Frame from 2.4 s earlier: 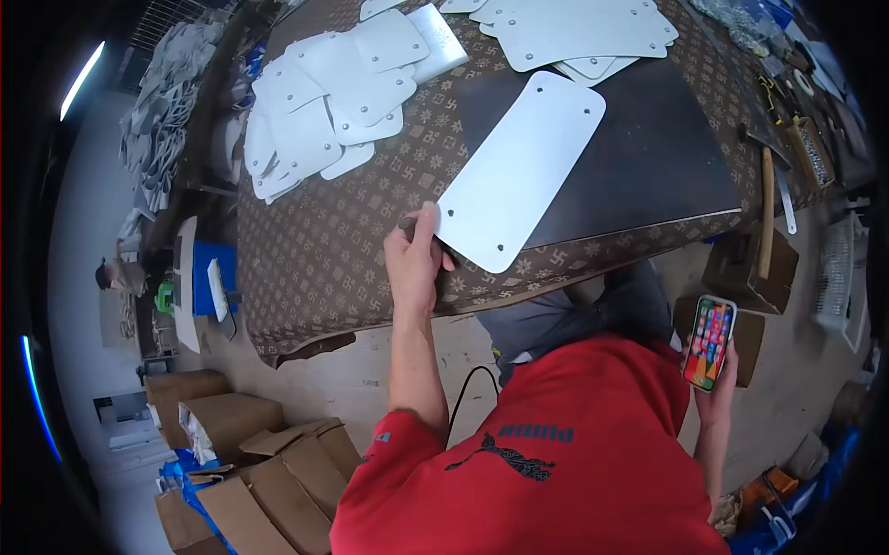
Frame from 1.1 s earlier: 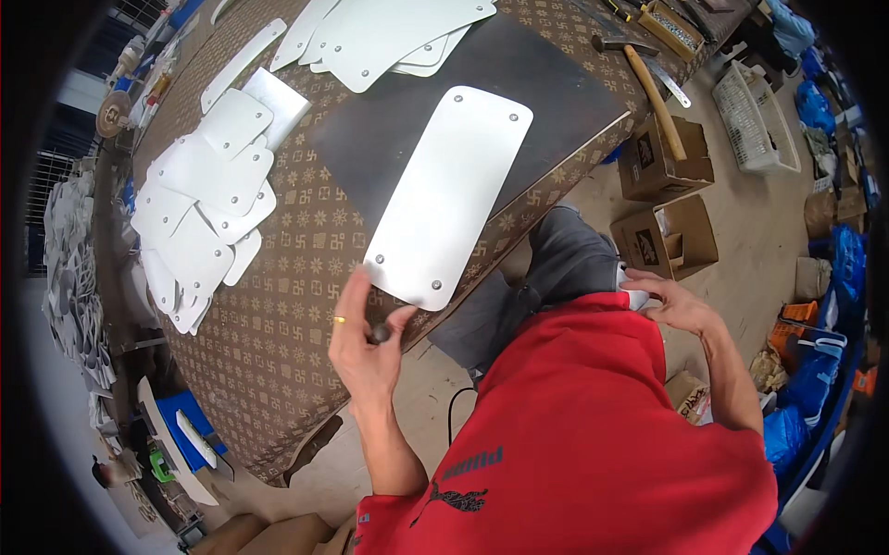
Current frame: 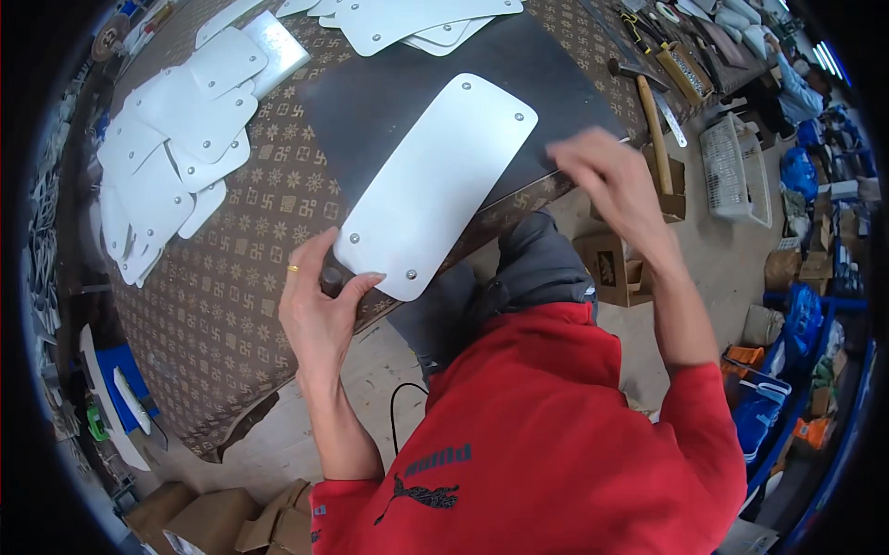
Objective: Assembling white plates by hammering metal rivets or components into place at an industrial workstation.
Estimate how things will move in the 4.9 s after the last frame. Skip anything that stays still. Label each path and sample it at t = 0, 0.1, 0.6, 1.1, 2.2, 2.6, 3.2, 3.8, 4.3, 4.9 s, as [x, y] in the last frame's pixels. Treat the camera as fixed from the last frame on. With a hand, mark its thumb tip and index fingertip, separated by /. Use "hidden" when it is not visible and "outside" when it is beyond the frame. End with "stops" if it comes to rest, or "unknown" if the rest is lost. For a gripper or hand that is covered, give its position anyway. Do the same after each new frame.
white plate with four rivets: [436, 185] [433, 187] [436, 190] [432, 195] [431, 181] [423, 191] [481, 13] [449, 23] outside outside
white plate with four rivets: [226, 62] [226, 62] [226, 62] [226, 62] [226, 62] [226, 62] [226, 62] [225, 54] [212, 69] [444, 144]
metal rivet punch: [332, 279] [330, 280] [336, 284] [340, 282] [346, 280] [348, 277] [281, 269] [206, 161] [173, 92] [302, 190]
left hand: [370, 278]/[330, 235] [368, 280]/[330, 236] [372, 281]/[335, 239] [378, 279]/[335, 239] [377, 279]/[335, 234] [377, 276]/[337, 235] [303, 242]/[291, 231] [251, 84]/[211, 79] [193, 83]/[178, 84] [327, 193]/[318, 178]
right hand: [567, 168]/[559, 152] [539, 123]/[535, 110] [521, 126]/[525, 120] [472, 92]/[478, 84] [375, 235]/[363, 230] [443, 284]/[417, 282] [538, 3]/outside [468, 103]/[455, 68] [426, 49]/[428, 13] [524, 104]/[521, 75]

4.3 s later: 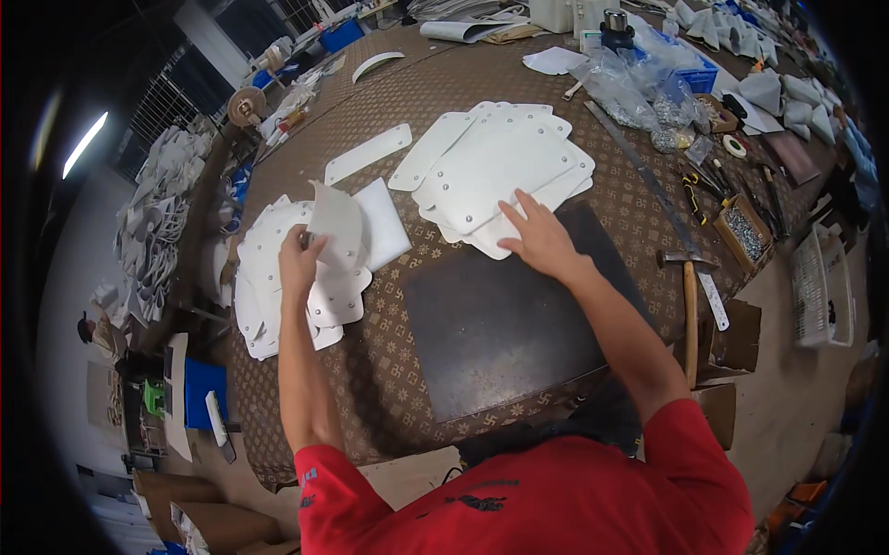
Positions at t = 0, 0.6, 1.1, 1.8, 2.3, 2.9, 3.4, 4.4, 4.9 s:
white plate with four rivets: [338, 226] [501, 339] [521, 372] [529, 331] stops
metal rivet punch: [306, 239] [395, 355] [403, 427] [419, 314] [444, 310] [458, 309] [459, 351] [563, 258] [591, 255]
wooden-handled hammer: [690, 308] [690, 308] [690, 308] [694, 292] [671, 269] [616, 293] [562, 314] [687, 297] hidden
left hand: [322, 238]/[310, 230] [412, 360]/[407, 349] [413, 408]/[409, 406] [434, 321]/[429, 307] [458, 322]/[455, 309] [463, 323]/[461, 313] [467, 363]/[467, 351] [571, 266]/[572, 257] [595, 269]/[595, 259]
right hand: [504, 241]/[506, 206] [566, 310]/[569, 280] [605, 366]/[614, 353] [693, 318]/[694, 324] [663, 325]/[658, 320] [538, 358]/[549, 355] [581, 375]/[591, 377] [670, 363]/[669, 369] [845, 322]/[815, 336]

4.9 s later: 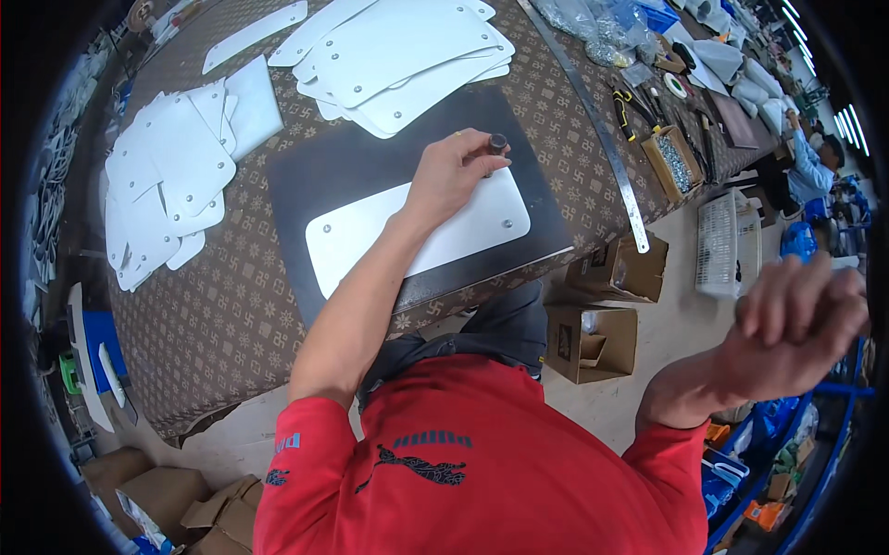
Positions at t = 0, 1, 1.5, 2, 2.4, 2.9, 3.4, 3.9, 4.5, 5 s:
white plate with four rivets: [420, 230] [420, 230] [420, 230] [417, 224] [424, 233] [451, 235] [452, 225] [441, 213] [406, 57] [406, 57]
metal rivet punch: [496, 146] [515, 203] [366, 184] [313, 227] [308, 252] [330, 262] [329, 257] [314, 246] [249, 68] hidden
wooden-handled hammer: hidden hidden [605, 229] [596, 202] [599, 215] stops
left hand: [499, 163]/[500, 151] [514, 220]/[517, 208] [394, 181]/[389, 181] [336, 257]/[311, 214] [342, 269]/[334, 248] [360, 272]/[361, 246] [365, 263]/[356, 233] [349, 246]/[342, 238] [268, 60]/[265, 63] [277, 44]/[279, 41]
right hand: [823, 284]/[793, 287] [817, 368]/[796, 370] [592, 266]/[597, 290] [582, 235]/[586, 252] [451, 267]/[445, 252] [387, 270]/[376, 260] [382, 261]/[378, 248] [764, 483]/[724, 484] [595, 311]/[584, 340] [467, 253]/[477, 256]

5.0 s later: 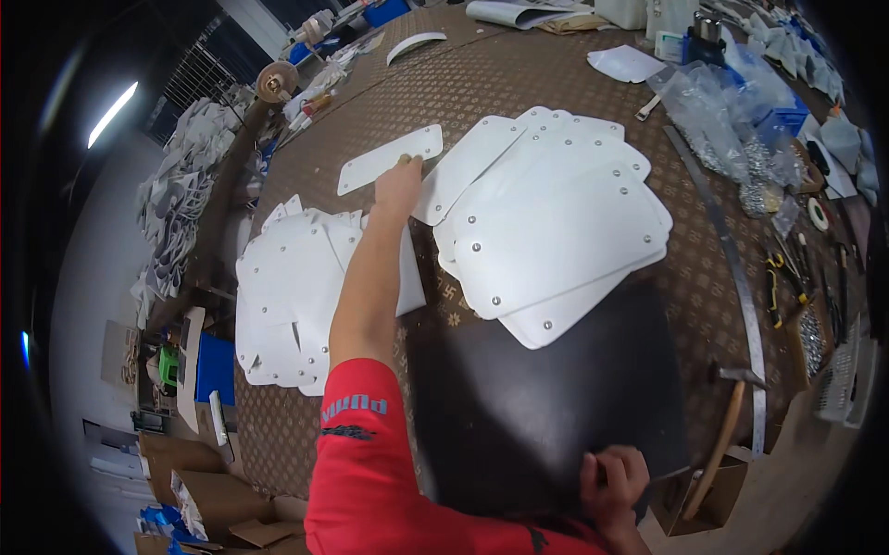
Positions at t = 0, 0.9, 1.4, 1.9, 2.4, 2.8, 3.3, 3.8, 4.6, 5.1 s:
white plate with four rivets: [388, 158] [387, 157] [358, 142] [482, 407] [540, 451] [530, 444] stops
metal rivet punch: hidden hidden hidden hidden [422, 451] [437, 426] [462, 423] [473, 430] [458, 442] [515, 411]
wooden-handled hammer: [724, 433] [724, 433] [724, 433] [724, 433] [724, 433] [731, 404] [585, 479] [522, 484] hidden [688, 526]
left hand: [416, 172]/[417, 166] [422, 162]/[421, 158] [293, 95]/[297, 104] [544, 457]/[567, 442] [437, 458]/[435, 445] [446, 435]/[444, 419] [470, 438]/[468, 424] [474, 442]/[472, 427] [457, 455]/[460, 443] [523, 426]/[527, 411]
right hand: [590, 456]/[598, 462] [588, 460]/[596, 464] [586, 458]/[595, 458] [600, 440]/[600, 431] [663, 408]/[673, 378] [728, 427]/[727, 426] [593, 509]/[601, 505] [551, 504]/[566, 507] outside [662, 538]/[665, 542]

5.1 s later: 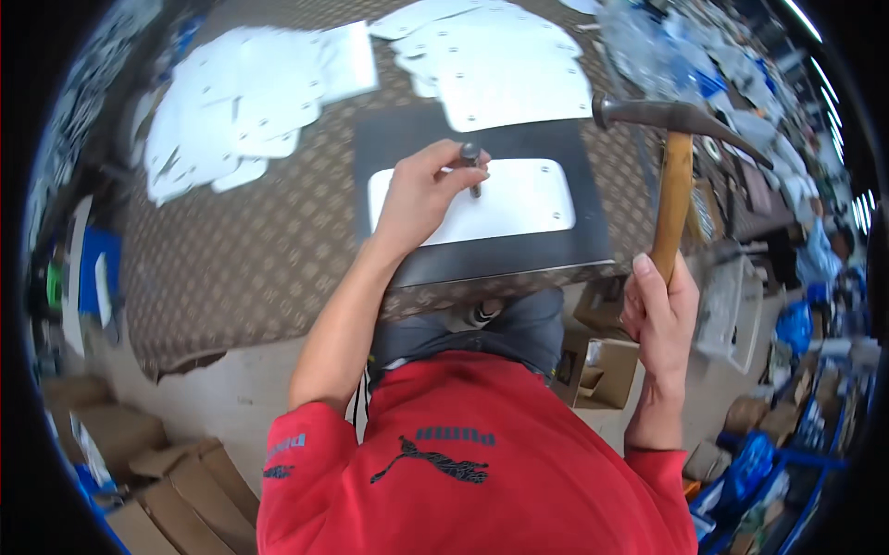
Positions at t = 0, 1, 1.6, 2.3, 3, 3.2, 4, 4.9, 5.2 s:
white plate with four rivets: [479, 203] [479, 203] [479, 203] [479, 203] [469, 206] [452, 222] [453, 244] [452, 231] [445, 236]
metal rivet punch: [472, 164] [553, 149] [568, 194] [372, 156] [355, 192] [332, 227] [342, 252] [327, 236] [316, 254]
wooden-handled hammer: [674, 187] [659, 190] [827, 310] [647, 212] [649, 207] [642, 216] stops
left hand: [481, 176]/[481, 169] [551, 171]/[553, 166] [568, 210]/[569, 205] [399, 161]/[389, 150] [372, 225]/[362, 199] [364, 257]/[349, 240] [367, 267]/[347, 249] [361, 257]/[345, 236] [349, 273]/[338, 255]
right hand: [642, 258]/[641, 277] [639, 254]/[643, 272] [793, 306]/[778, 311] [622, 243]/[626, 262] [631, 228]/[627, 240] [640, 231]/[649, 220] [462, 308]/[462, 261] [548, 239]/[550, 218] [537, 240]/[537, 225]

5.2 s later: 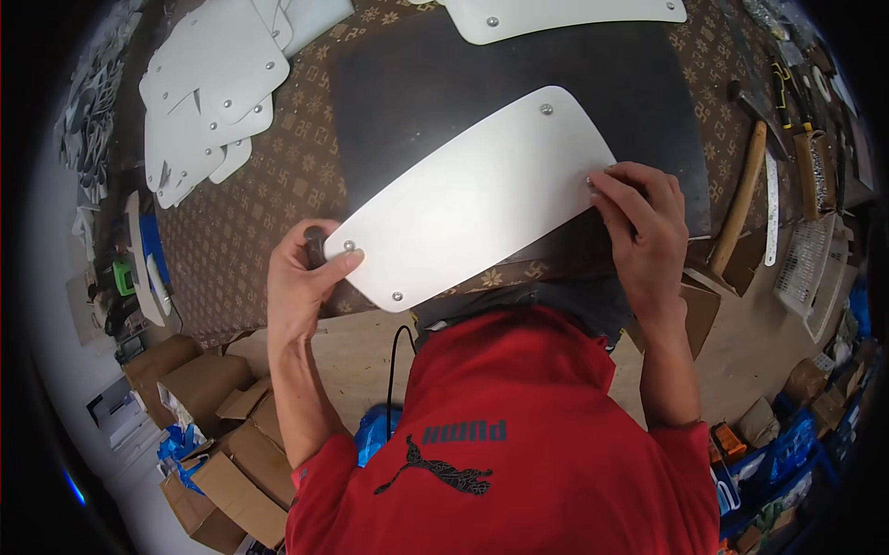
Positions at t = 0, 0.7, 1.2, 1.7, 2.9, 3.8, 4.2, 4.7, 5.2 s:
white plate with four rivets: [469, 197] [469, 198] [465, 207] [461, 197] [343, 234] [343, 234] [332, 231] [344, 223] [347, 218]
metal rivet punch: [315, 243] [320, 244] [328, 245] [319, 250] [237, 272] [240, 256] stops
left hand: [358, 257]/[344, 234] [367, 256]/[349, 228] [369, 259]/[353, 230] [357, 249]/[345, 234] [243, 270]/[231, 264] [244, 256]/[234, 250] [242, 254]/[232, 247] unknown
right hand: [603, 196]/[603, 175] [595, 183]/[598, 174] [549, 118]/[555, 109] [580, 123]/[587, 121] [607, 111]/[611, 114] [549, 127]/[555, 111] [378, 248]/[379, 235] [385, 279]/[392, 257] [398, 277]/[404, 256]

